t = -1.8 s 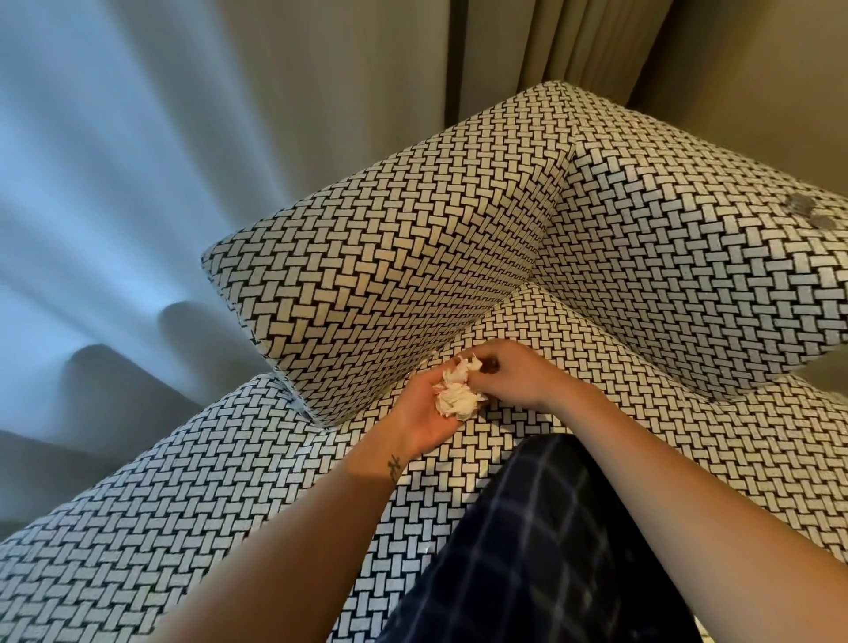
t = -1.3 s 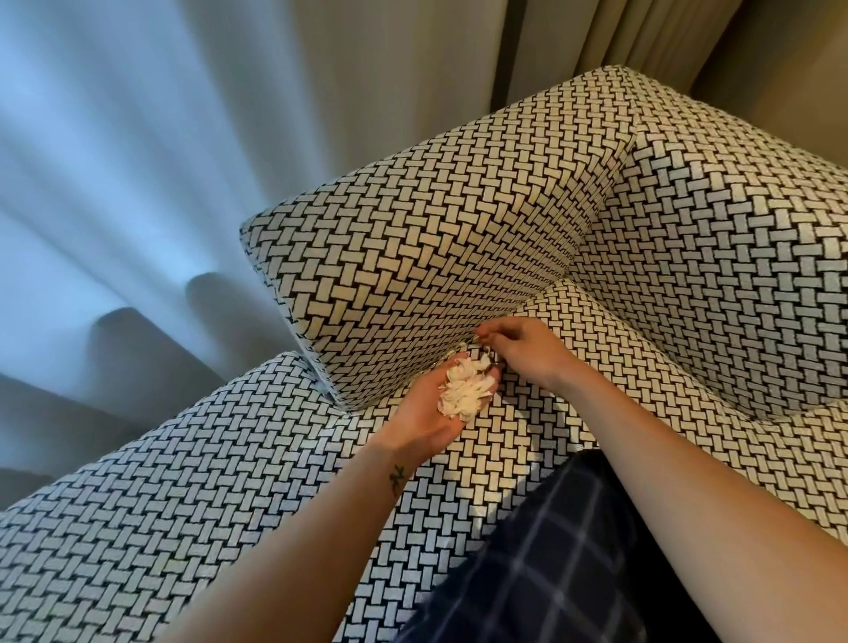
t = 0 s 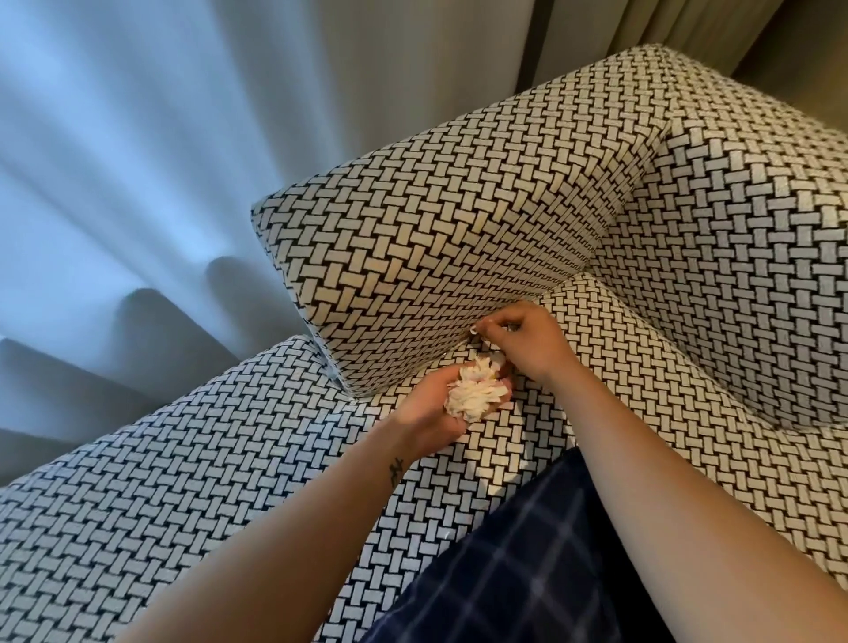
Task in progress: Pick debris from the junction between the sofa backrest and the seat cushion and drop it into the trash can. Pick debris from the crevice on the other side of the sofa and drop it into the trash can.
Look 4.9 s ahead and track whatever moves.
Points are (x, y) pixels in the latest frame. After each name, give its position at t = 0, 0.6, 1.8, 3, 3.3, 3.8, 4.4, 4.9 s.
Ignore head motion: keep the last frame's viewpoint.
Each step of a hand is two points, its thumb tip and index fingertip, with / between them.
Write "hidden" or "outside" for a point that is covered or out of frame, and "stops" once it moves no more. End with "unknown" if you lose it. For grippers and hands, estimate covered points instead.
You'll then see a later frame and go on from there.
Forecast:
crumpled tissue and wrapper wad: (476, 390) (539, 367) outside hidden hidden hidden hidden hidden
left hand: (472, 378)/(496, 385) (550, 329)/(580, 340) outside outside outside (547, 329)/(582, 357) (436, 357)/(487, 389) (443, 355)/(501, 396)
right hand: (477, 323)/(476, 328) (551, 346)/(543, 328) outside outside outside (596, 347)/(578, 330) (482, 345)/(479, 329) (444, 346)/(474, 344)

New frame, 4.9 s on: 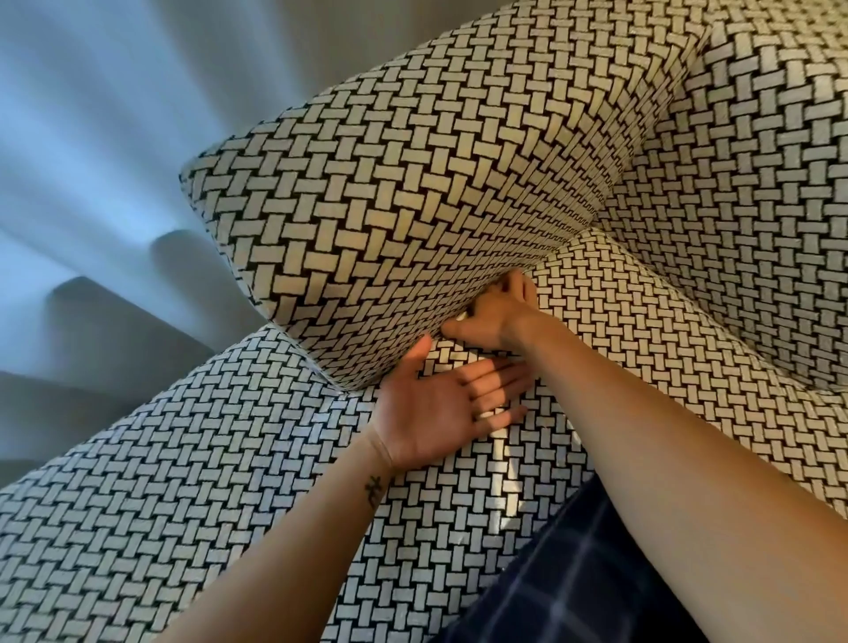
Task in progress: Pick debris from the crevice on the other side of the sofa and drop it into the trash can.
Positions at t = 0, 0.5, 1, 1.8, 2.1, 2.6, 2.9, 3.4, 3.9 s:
crumpled white tissue wad: hidden hidden hidden (464, 314) (474, 319) (483, 373) (477, 368) (465, 383) (515, 355)
left hand: (442, 336)/(509, 376) (443, 333)/(512, 375) (442, 333)/(512, 371) (451, 339)/(520, 385) (448, 338)/(497, 376) (464, 347)/(501, 358) (476, 362)/(498, 358) (479, 382)/(498, 365) (524, 353)/(569, 349)
right hand: (441, 324)/(473, 318) (425, 341)/(475, 314) (427, 336)/(475, 313) (441, 326)/(458, 336) (449, 340)/(457, 330) (478, 404)/(457, 361) (479, 402)/(454, 341) (476, 400)/(482, 373) (546, 360)/(549, 366)

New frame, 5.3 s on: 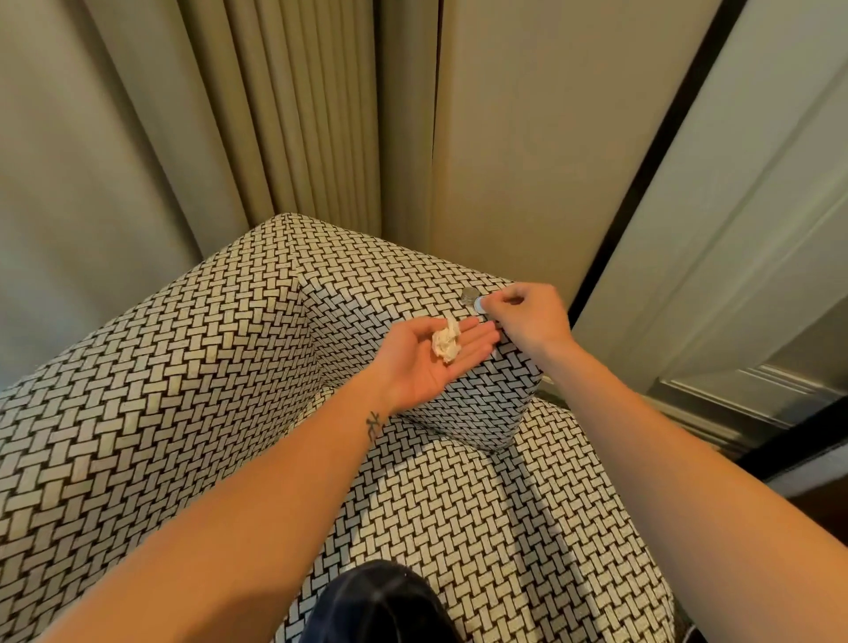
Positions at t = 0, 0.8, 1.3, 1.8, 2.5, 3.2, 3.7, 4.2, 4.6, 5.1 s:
crumpled white tissue wad: (447, 341) (389, 406) (238, 532) (179, 627) (189, 630) (197, 627) (190, 634) (195, 629) (198, 626) outside
twisted white tissue strip: hidden hidden hidden (179, 552) (179, 552) (178, 556) (177, 558) (173, 554) (142, 585) (142, 642)
left hand: (455, 329)/(483, 332) (388, 397)/(422, 393) (237, 536)/(261, 513) (170, 620)/(197, 604) (128, 626)/(210, 626) (132, 617)/(218, 617) (134, 617)/(218, 615) (135, 618)/(218, 619) (136, 618)/(217, 616) (153, 639)/(202, 606)
right hand: (484, 299)/(482, 302) (398, 388)/(397, 388) (241, 514)/(243, 511) (185, 574)/(190, 561) (156, 575)/(202, 531) (172, 557)/(190, 554) (157, 573)/(206, 540) (169, 554)/(196, 550) (135, 593)/(164, 587) outside/(140, 611)

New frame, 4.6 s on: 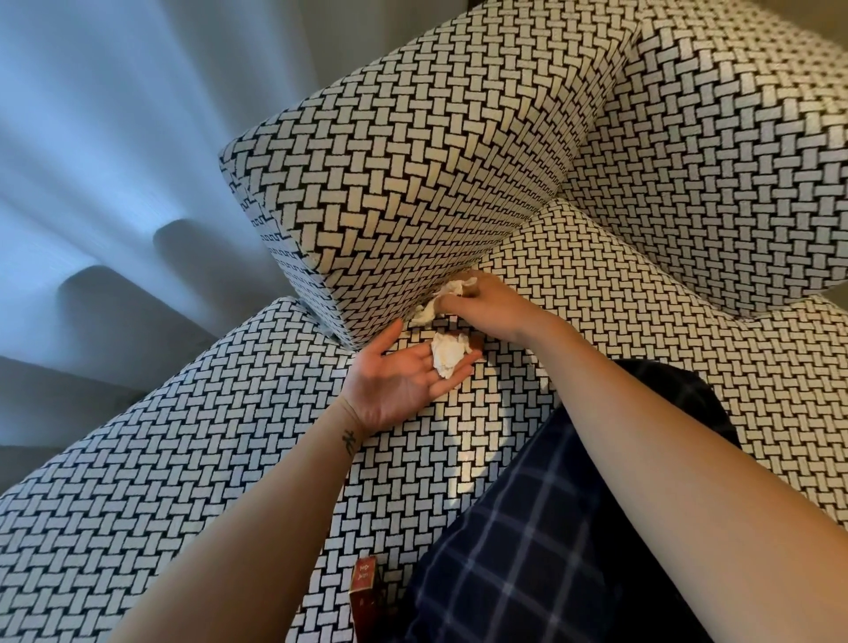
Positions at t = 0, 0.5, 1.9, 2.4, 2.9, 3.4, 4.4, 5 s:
crumpled white tissue wad: (449, 353) (433, 361) (435, 357) (428, 351) (429, 353) (432, 355) stops
twisted white tissue strip: (443, 297) (434, 340) hidden hidden hidden hidden hidden hidden
left hand: (410, 326)/(458, 353) (437, 343)/(460, 338) (418, 329)/(450, 338) (418, 328)/(455, 336) (421, 330)/(451, 338) (425, 330)/(461, 334) (425, 334)/(462, 337) (430, 348)/(459, 348)
right hand: (429, 303)/(437, 312) (429, 347)/(414, 322) (412, 318)/(430, 298) (402, 311)/(424, 305) (404, 308)/(421, 315) (407, 306)/(411, 310) (407, 314)/(406, 312) (432, 298)/(436, 316)

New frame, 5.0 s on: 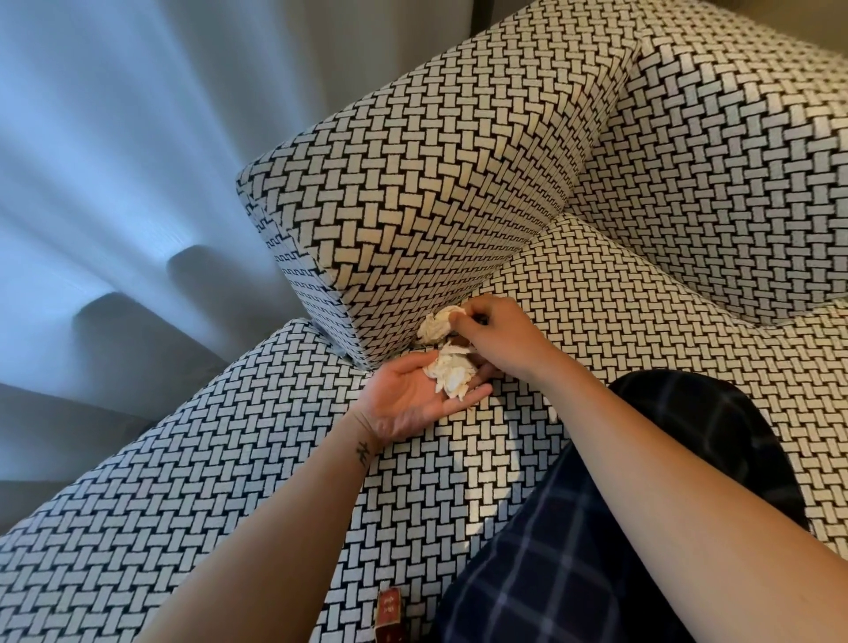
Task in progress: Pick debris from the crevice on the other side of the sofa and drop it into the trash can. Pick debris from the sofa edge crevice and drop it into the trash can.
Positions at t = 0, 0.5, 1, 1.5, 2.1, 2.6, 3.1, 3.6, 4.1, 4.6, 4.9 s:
crumpled white tissue wad: (452, 371) (481, 355) (641, 300) outside outside outside outside hidden hidden hidden hidden
crumpled white tissue piece: (440, 323) (477, 336) hidden hidden hidden hidden hidden hidden hidden hidden hidden
left hand: (445, 365)/(474, 364) (477, 334)/(508, 340) (654, 285)/(657, 287) outside outside outside outside outside outside (702, 220)/(727, 269) (529, 258)/(569, 290)
right hand: (446, 314)/(451, 332) (487, 332)/(506, 346) (674, 262)/(671, 302) outside outside outside outside outside outside (808, 293)/(781, 263) (626, 258)/(607, 243)

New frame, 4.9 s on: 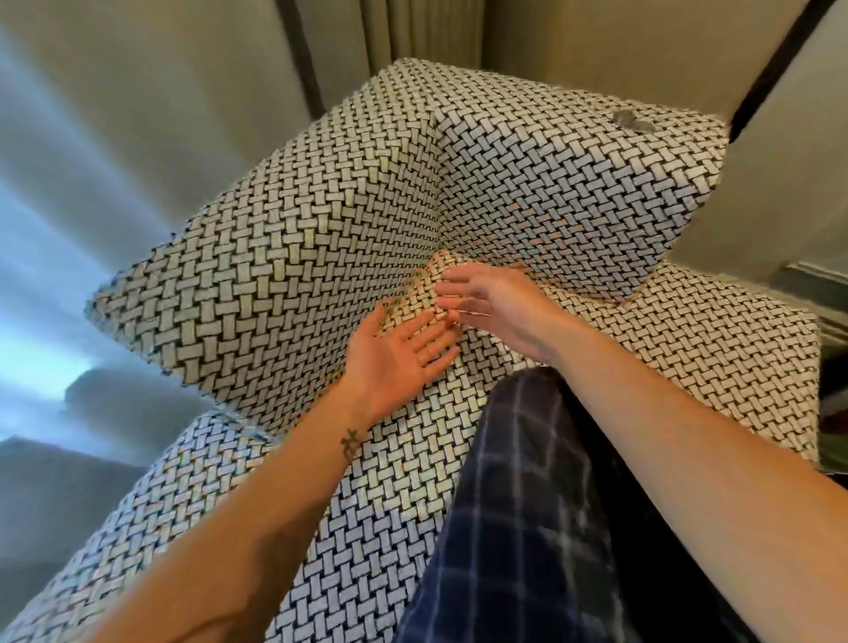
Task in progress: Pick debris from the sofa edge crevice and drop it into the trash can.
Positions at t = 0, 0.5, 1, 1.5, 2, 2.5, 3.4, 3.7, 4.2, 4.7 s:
small printed wrapper: hidden hidden hidden hidden hidden (304, 423) (317, 440) (311, 458) (315, 461) (321, 455)
left hand: (387, 304)/(436, 320) (323, 386)/(387, 401) (309, 418)/(362, 420) (304, 426)/(362, 432) (306, 425)/(365, 427) (307, 424)/(363, 426) (321, 444)/(349, 423) (307, 473)/(331, 443) (311, 462)/(343, 438) (309, 459)/(339, 435)
right hand: (457, 285)/(440, 277) (346, 358)/(333, 363) (336, 386)/(336, 378) (283, 434)/(321, 389) (287, 428)/(316, 407) (303, 409)/(301, 415) (321, 434)/(320, 422) (306, 434)/(302, 410) (284, 437)/(304, 422) (298, 423)/(299, 418)

